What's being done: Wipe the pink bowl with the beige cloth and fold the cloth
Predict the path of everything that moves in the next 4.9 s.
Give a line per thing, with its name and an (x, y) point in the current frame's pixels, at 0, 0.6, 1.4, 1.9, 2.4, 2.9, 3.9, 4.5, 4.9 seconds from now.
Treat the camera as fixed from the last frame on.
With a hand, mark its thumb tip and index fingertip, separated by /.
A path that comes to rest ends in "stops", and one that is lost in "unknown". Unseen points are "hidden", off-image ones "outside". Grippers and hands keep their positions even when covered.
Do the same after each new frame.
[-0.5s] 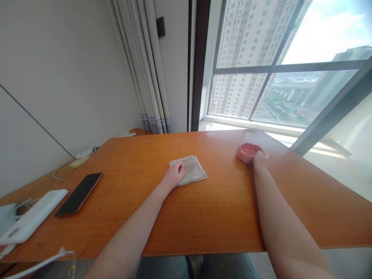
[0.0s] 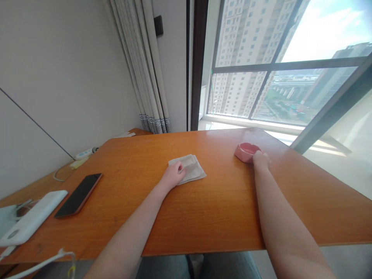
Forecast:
beige cloth: (188, 169) (177, 164) (184, 164) (186, 164) (186, 164) (184, 165) (179, 165) (180, 164) (183, 163)
left hand: (186, 171)/(182, 172) (162, 159)/(158, 158) (164, 168)/(160, 164) (163, 168)/(166, 166) (165, 167)/(159, 165) (164, 166)/(164, 168) (157, 163)/(155, 155) (189, 166)/(192, 160) (187, 171)/(191, 161)
right hand: (259, 153)/(261, 154) (188, 173)/(191, 163) (210, 160)/(210, 161) (213, 162)/(211, 162) (192, 166)/(195, 158) (192, 165)/(199, 156) (197, 166)/(202, 158) (191, 164)/(188, 165) (196, 164)/(193, 165)

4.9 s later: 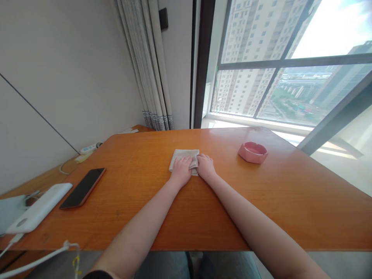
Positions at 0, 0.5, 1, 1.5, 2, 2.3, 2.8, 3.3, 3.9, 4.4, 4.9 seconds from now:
beige cloth: (185, 160) (188, 162) (189, 164) (189, 166) (191, 168) (220, 174) (286, 180) (291, 183) stops
left hand: (189, 169)/(193, 158) (189, 159)/(191, 159) (189, 167)/(189, 158) (185, 163)/(185, 158) (187, 168)/(187, 162) (191, 172)/(192, 168) (190, 171)/(191, 167) (188, 168)/(191, 164) (187, 169)/(193, 168) stops
right hand: (198, 162)/(195, 163) (197, 164)/(194, 156) (187, 164)/(186, 156) (188, 164)/(195, 156) (200, 167)/(198, 156) (231, 173)/(225, 167) (295, 176)/(287, 170) (194, 170)/(187, 158) (188, 166)/(184, 165) stops

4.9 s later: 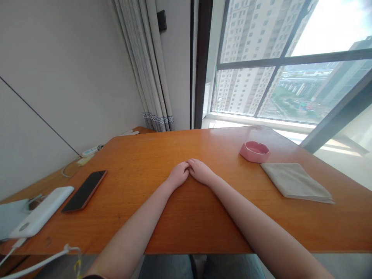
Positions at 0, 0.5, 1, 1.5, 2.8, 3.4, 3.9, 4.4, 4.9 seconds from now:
pink bowl: (255, 152) (255, 152) (229, 143) (187, 155) (129, 160) stops
beige cloth: (295, 182) (295, 182) (295, 182) (295, 182) (295, 182) (295, 182) (244, 182) (188, 187) (120, 189)
left hand: (188, 170)/(194, 169) (188, 169)/(192, 169) (188, 167)/(193, 165) (188, 166)/(186, 161) (138, 164)/(130, 160) (169, 160)/(169, 154) (180, 168)/(182, 165) (176, 179)/(177, 164) (110, 193)/(111, 186)
right hand: (189, 166)/(185, 166) (243, 147)/(247, 146) (221, 148)/(223, 153) (190, 164)/(189, 157) (196, 168)/(194, 165) (245, 158)/(248, 158) (220, 172)/(218, 170) (180, 162)/(184, 164) (191, 163)/(193, 164)

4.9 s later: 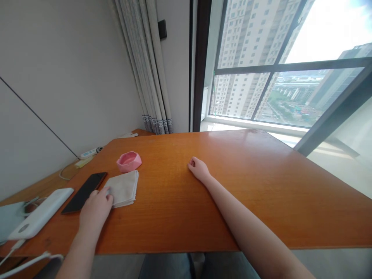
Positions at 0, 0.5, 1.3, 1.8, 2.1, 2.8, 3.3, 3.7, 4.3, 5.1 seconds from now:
pink bowl: (129, 161) (129, 161) (129, 161) (129, 161) (129, 161) (129, 161) (129, 161) (153, 160) (188, 159) (193, 162)
left hand: (110, 193)/(111, 187) (144, 176)/(144, 174) (195, 164)/(196, 163) (196, 165)/(197, 164) (196, 164)/(197, 164) (198, 164)/(199, 164) (144, 158)/(135, 151) unknown
right hand: (190, 165)/(192, 166) (199, 155)/(203, 158) (193, 159)/(189, 160) (194, 159)/(189, 160) (194, 159)/(189, 160) (195, 158)/(191, 158) (192, 164)/(190, 165) (192, 166)/(188, 166) (195, 156)/(196, 148) (201, 157)/(198, 151)

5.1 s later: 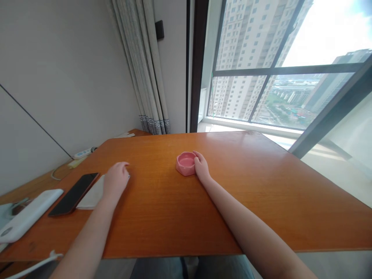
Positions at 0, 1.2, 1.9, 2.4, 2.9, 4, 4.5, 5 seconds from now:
pink bowl: (187, 164) (188, 164) (188, 164) (185, 157) (180, 155) (176, 154) (177, 155) (174, 156)
beige cloth: (99, 192) (163, 165) (198, 149) (190, 160) (185, 159) (182, 161) stops
left hand: (126, 168)/(131, 165) (156, 151)/(159, 152) (179, 160)/(178, 156) (182, 160)/(179, 154) unknown
right hand: (196, 158)/(193, 152) (196, 151)/(185, 152) (200, 156)/(195, 153) (183, 170)/(184, 166) (182, 168)/(181, 167) (181, 167)/(179, 166) (182, 168)/(179, 167) (181, 168)/(180, 170)

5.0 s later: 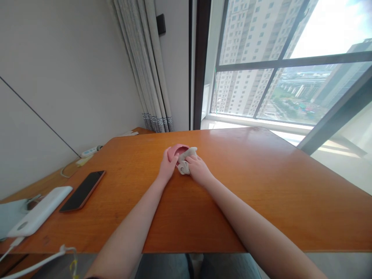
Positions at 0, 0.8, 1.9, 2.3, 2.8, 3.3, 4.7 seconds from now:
right hand: (185, 165)/(183, 167) (186, 165)/(185, 167) (187, 166)/(185, 169) (186, 166)/(184, 168) (185, 165)/(184, 168) (188, 166)/(187, 169) (188, 167)/(179, 156)

